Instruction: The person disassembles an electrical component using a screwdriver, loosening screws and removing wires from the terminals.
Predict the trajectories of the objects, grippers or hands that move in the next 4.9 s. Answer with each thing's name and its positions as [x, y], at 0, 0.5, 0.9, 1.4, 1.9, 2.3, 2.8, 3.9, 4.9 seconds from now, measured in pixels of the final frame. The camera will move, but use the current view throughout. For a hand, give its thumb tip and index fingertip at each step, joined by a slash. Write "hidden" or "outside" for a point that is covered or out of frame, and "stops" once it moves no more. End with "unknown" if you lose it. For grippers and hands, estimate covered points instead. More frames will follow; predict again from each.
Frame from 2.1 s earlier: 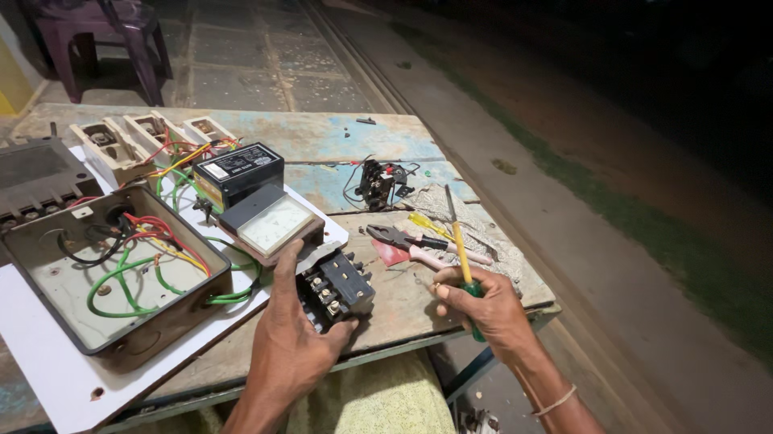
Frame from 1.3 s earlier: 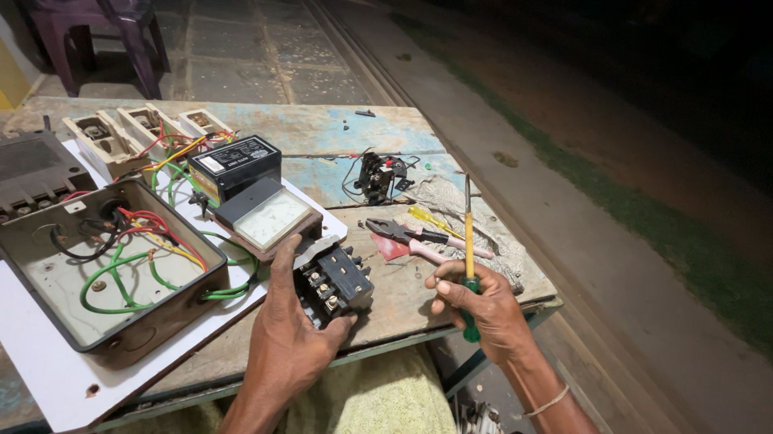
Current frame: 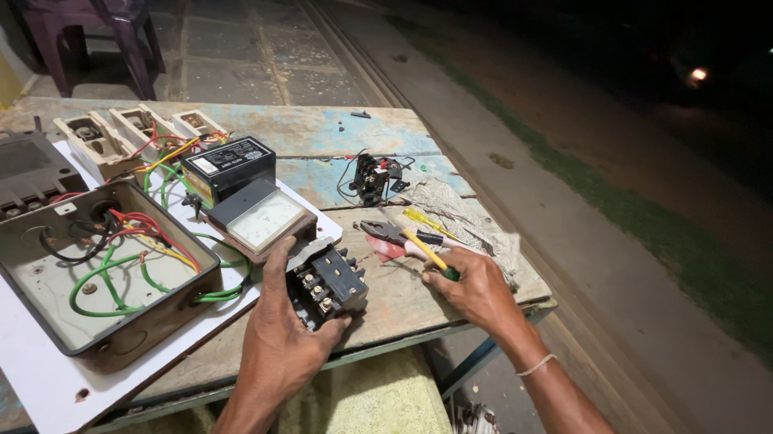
green-handled screwdriver with yellow shaft: [432, 256] [420, 253] [444, 245] [469, 250] [477, 250] [478, 250] [442, 256] [485, 240] [510, 261]
black contactor block with screw terminals: [327, 283] [323, 283] [322, 287] [408, 265] [402, 271] [370, 215] [298, 227] [361, 280] [352, 286]
left hand: [348, 323]/[291, 234] [343, 323]/[293, 233] [326, 338]/[279, 236] [401, 297]/[406, 213] [384, 291]/[439, 253] [359, 259]/[351, 166] [311, 276]/[256, 192] [374, 319]/[339, 235] [356, 328]/[318, 224]
right hand: [428, 280]/[431, 270] [412, 276]/[430, 273] [431, 262]/[439, 275] [454, 263]/[458, 271] [462, 264]/[463, 271] [462, 263]/[463, 273] [429, 277]/[425, 279] [473, 261]/[476, 262] [575, 177]/[557, 186]

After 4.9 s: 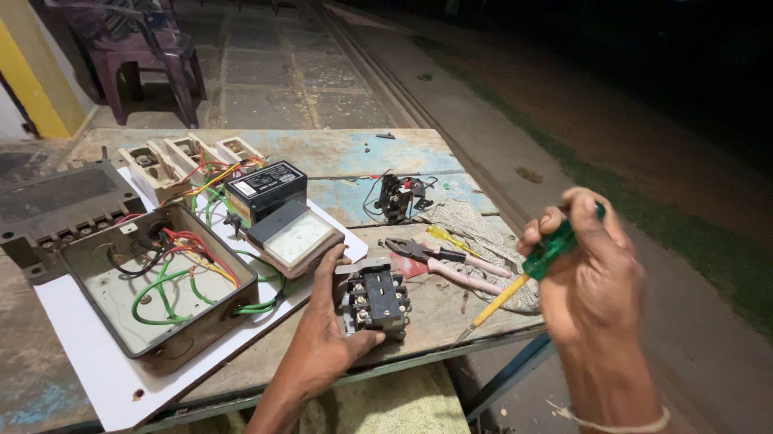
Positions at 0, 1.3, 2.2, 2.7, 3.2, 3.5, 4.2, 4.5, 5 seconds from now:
green-handled screwdriver with yellow shaft: [524, 277] [437, 239] [410, 241] [398, 247] [420, 247] [409, 262] [391, 260] [398, 264] [408, 246]
black contactor block with screw terminals: [374, 300] [372, 300] [372, 303] [379, 291] [392, 310] [392, 326] [388, 341] [394, 330] [396, 318]
left hand: [379, 341]/[343, 241] [387, 329]/[387, 307] [386, 330]/[384, 300] [402, 326]/[373, 254] [389, 326]/[398, 271] [393, 291]/[415, 278] [404, 279]/[392, 272] [393, 284]/[410, 276] [386, 286]/[403, 277]
right hand: [584, 197]/[568, 205] [523, 137]/[480, 149] [471, 131]/[430, 158] [418, 123]/[425, 193] [476, 120]/[439, 186] [448, 95]/[416, 198] [451, 141]/[403, 186] [468, 158]/[395, 197] [394, 240]/[404, 210]

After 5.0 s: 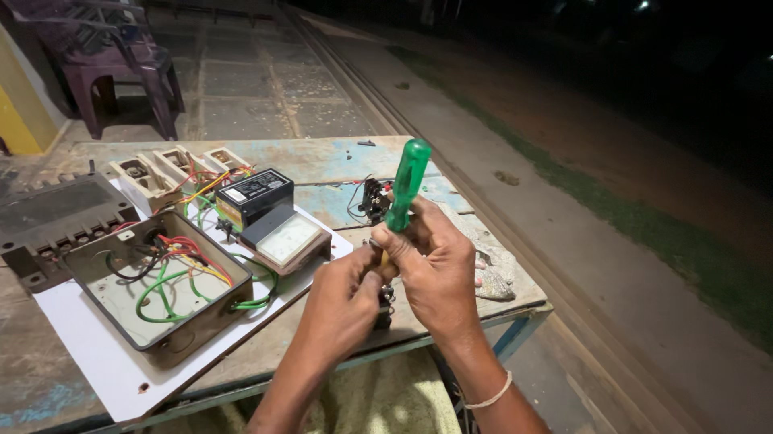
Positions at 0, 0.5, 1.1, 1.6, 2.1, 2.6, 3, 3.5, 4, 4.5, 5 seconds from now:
green-handled screwdriver with yellow shaft: [391, 235] [391, 230] [396, 232] [396, 232] [395, 228] [388, 229] [388, 230] [390, 230] [389, 230] [392, 228] [428, 223]
black contactor block with screw terminals: [383, 304] [384, 308] [385, 306] [388, 305] [377, 312] [377, 312] [377, 312] [377, 312] [377, 312] [368, 299] [371, 292]
left hand: [372, 275]/[387, 266] [374, 282]/[380, 270] [371, 274]/[384, 260] [376, 276]/[387, 262] [378, 276]/[391, 265] [377, 279]/[383, 283] [376, 281]/[382, 284] [374, 279]/[385, 277] [377, 279]/[383, 276] [378, 298]/[375, 274] [376, 308]/[367, 297]
right hand: [378, 230]/[386, 204] [378, 245]/[377, 231] [377, 250]/[379, 232] [378, 252]/[379, 235] [379, 250]/[376, 233] [380, 249]/[373, 229] [378, 249]/[371, 228] [376, 249]/[373, 231] [372, 247]/[371, 231] [386, 245]/[378, 223] [428, 236]/[415, 229]

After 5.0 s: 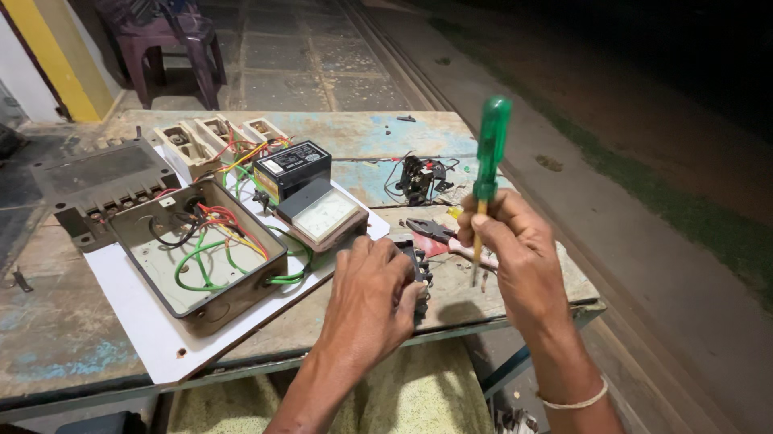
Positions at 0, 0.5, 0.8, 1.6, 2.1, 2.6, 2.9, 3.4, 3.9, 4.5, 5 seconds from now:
green-handled screwdriver with yellow shaft: [482, 205] [440, 237] [444, 238] [500, 223] [484, 207] [478, 181] [477, 185] [475, 186] [471, 187] [463, 196] [464, 196]
left hand: [418, 292]/[409, 279] [433, 298]/[376, 258] [414, 294]/[380, 245] [443, 290]/[383, 226] [433, 305]/[427, 252] [427, 299]/[432, 263] [429, 298]/[432, 262] [429, 297]/[433, 262] [427, 297]/[432, 262] [437, 291]/[435, 256] [437, 292]/[435, 265]
right hand: [481, 219]/[466, 211] [419, 244]/[410, 233] [430, 246]/[420, 232] [495, 193]/[489, 215] [574, 117]/[504, 151] [504, 111]/[496, 126] [492, 116]/[494, 116] [505, 121]/[490, 117] [485, 122]/[491, 130] [469, 127]/[477, 133] [514, 106]/[484, 108]

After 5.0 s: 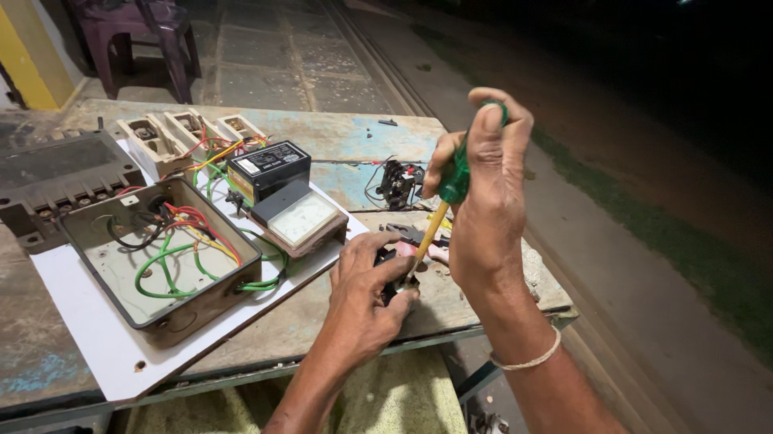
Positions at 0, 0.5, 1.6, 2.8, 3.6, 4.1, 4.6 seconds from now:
green-handled screwdriver with yellow shaft: [444, 205] [427, 206] [455, 212] [469, 204] [471, 198] [461, 203] [460, 203]
black contactor block with screw terminals: [397, 280] [396, 276] [412, 296] [403, 286] stops
left hand: [413, 301]/[412, 272] [416, 300]/[415, 269] [434, 251]/[450, 254] [402, 284]/[415, 259] [403, 302]/[414, 261] [404, 303]/[415, 268] [401, 303]/[413, 267]
right hand: [498, 114]/[467, 114] [472, 93]/[436, 162] [538, 82]/[476, 146] [445, 200]/[456, 206] [450, 200]/[450, 202] [445, 208]/[441, 201] [441, 208]/[437, 204]

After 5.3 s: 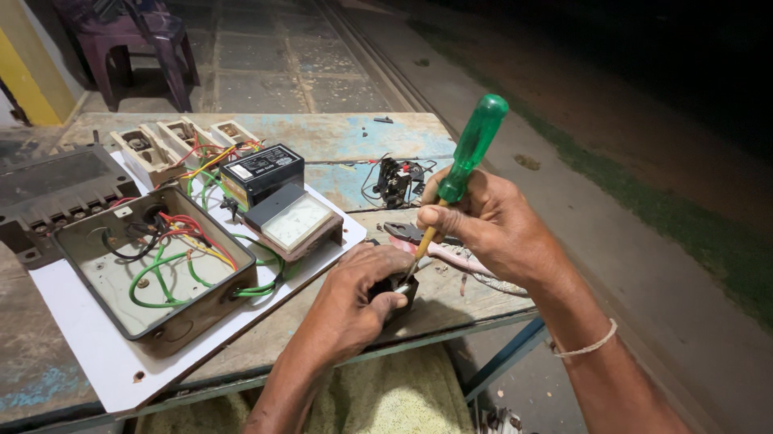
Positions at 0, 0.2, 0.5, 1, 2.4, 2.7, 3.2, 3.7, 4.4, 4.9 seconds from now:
green-handled screwdriver with yellow shaft: [443, 204] [438, 206] [434, 205] [429, 206] [433, 205] [431, 207] [421, 204] [422, 202] stops
left hand: [400, 304]/[407, 266] [400, 304]/[406, 267] [401, 307]/[407, 265] [402, 273]/[416, 254] [427, 253]/[416, 258] [414, 246]/[416, 255] [413, 250]/[425, 242] [416, 250]/[433, 245] [420, 254]/[429, 247] [413, 253]/[428, 254]
right hand: [423, 214]/[422, 202] [417, 218]/[420, 207] [416, 225]/[419, 218] [408, 229]/[410, 226] [415, 223]/[412, 202] [409, 228]/[407, 205] [410, 219]/[408, 201] [423, 222]/[411, 202] stops

